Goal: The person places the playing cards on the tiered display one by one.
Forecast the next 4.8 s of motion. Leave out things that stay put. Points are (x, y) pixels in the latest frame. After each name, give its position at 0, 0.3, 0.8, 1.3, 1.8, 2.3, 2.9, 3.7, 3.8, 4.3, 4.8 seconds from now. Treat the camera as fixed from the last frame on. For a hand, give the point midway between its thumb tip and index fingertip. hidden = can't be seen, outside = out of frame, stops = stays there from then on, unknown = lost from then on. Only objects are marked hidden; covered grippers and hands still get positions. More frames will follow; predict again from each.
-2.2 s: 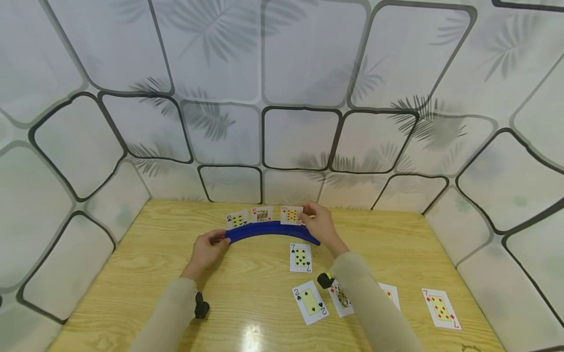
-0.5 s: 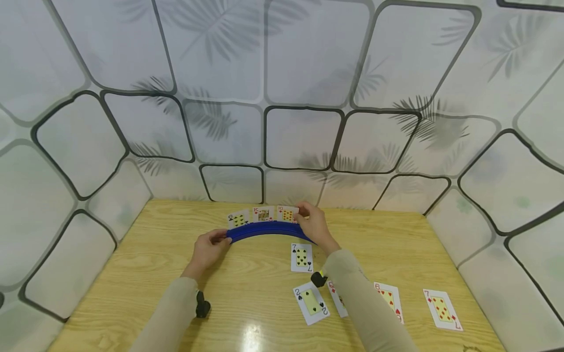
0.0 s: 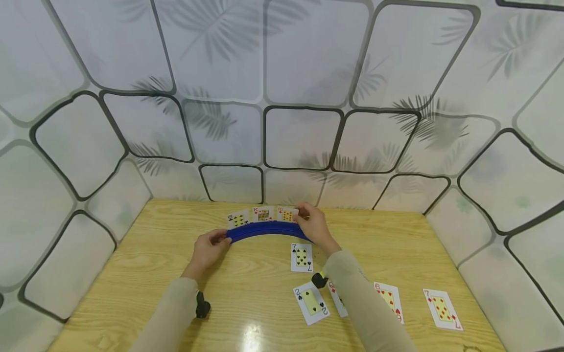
right hand: (293, 212) (298, 215) (326, 227) (366, 239) (405, 261) (444, 284) (441, 295) (435, 293) stops

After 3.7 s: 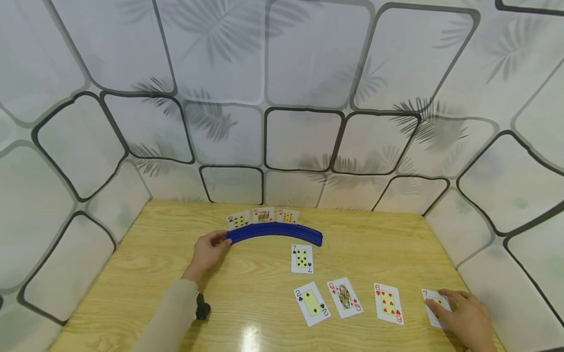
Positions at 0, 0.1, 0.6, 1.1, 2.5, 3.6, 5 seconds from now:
seven of diamonds playing card: (441, 308) (439, 308) (438, 307) (437, 306) (432, 279) (368, 237) (324, 221)
right hand: (435, 294) (435, 294) (436, 293) (434, 293) (436, 262) (369, 225) (329, 215)

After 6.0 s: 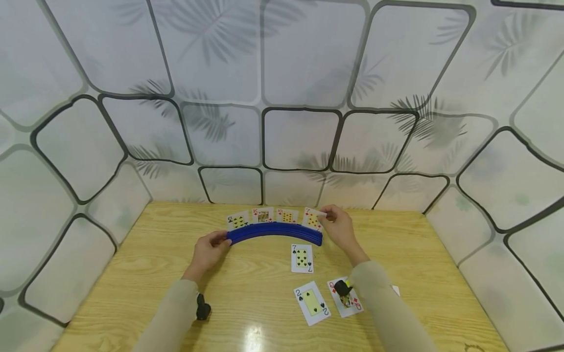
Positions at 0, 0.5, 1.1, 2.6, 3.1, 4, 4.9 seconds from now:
right hand: (319, 214) (318, 215) (317, 217) (315, 241) (307, 253) (304, 258) (301, 245)

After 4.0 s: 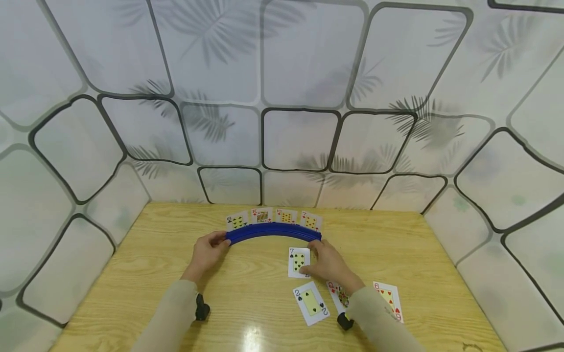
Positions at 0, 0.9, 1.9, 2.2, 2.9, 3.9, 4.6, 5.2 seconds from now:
seven of spades playing card: (300, 262) (294, 257) (275, 244) (270, 241) (259, 234) (251, 228) (245, 229) (243, 230)
right hand: (303, 258) (300, 245) (281, 236) (277, 233) (266, 228) (258, 223) (252, 224) (250, 225)

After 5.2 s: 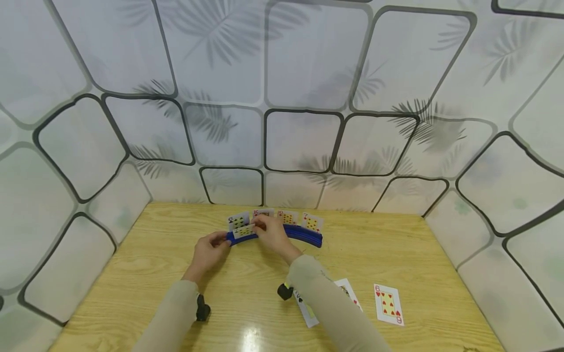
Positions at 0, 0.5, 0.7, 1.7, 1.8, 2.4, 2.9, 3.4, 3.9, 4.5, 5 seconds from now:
right hand: (251, 226) (250, 227) (249, 227) (247, 226) (247, 226) (252, 226) (263, 232) (274, 240) (291, 254) (303, 277) (309, 291)

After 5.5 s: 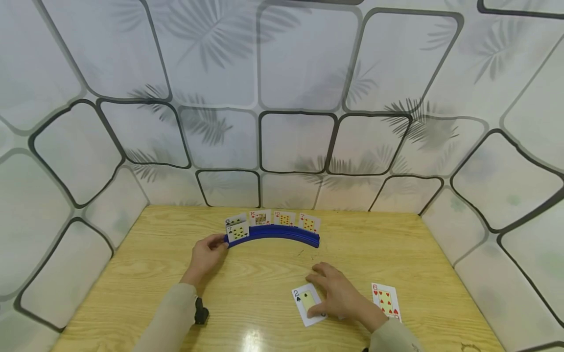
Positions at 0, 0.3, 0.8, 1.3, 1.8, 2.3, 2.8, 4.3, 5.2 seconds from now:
two of spades playing card: (309, 304) (309, 303) (309, 301) (307, 298) (298, 280) (291, 261) (284, 247) (268, 228) (263, 228)
right hand: (306, 294) (306, 295) (307, 295) (304, 288) (300, 266) (295, 253) (289, 241) (273, 225) (268, 224)

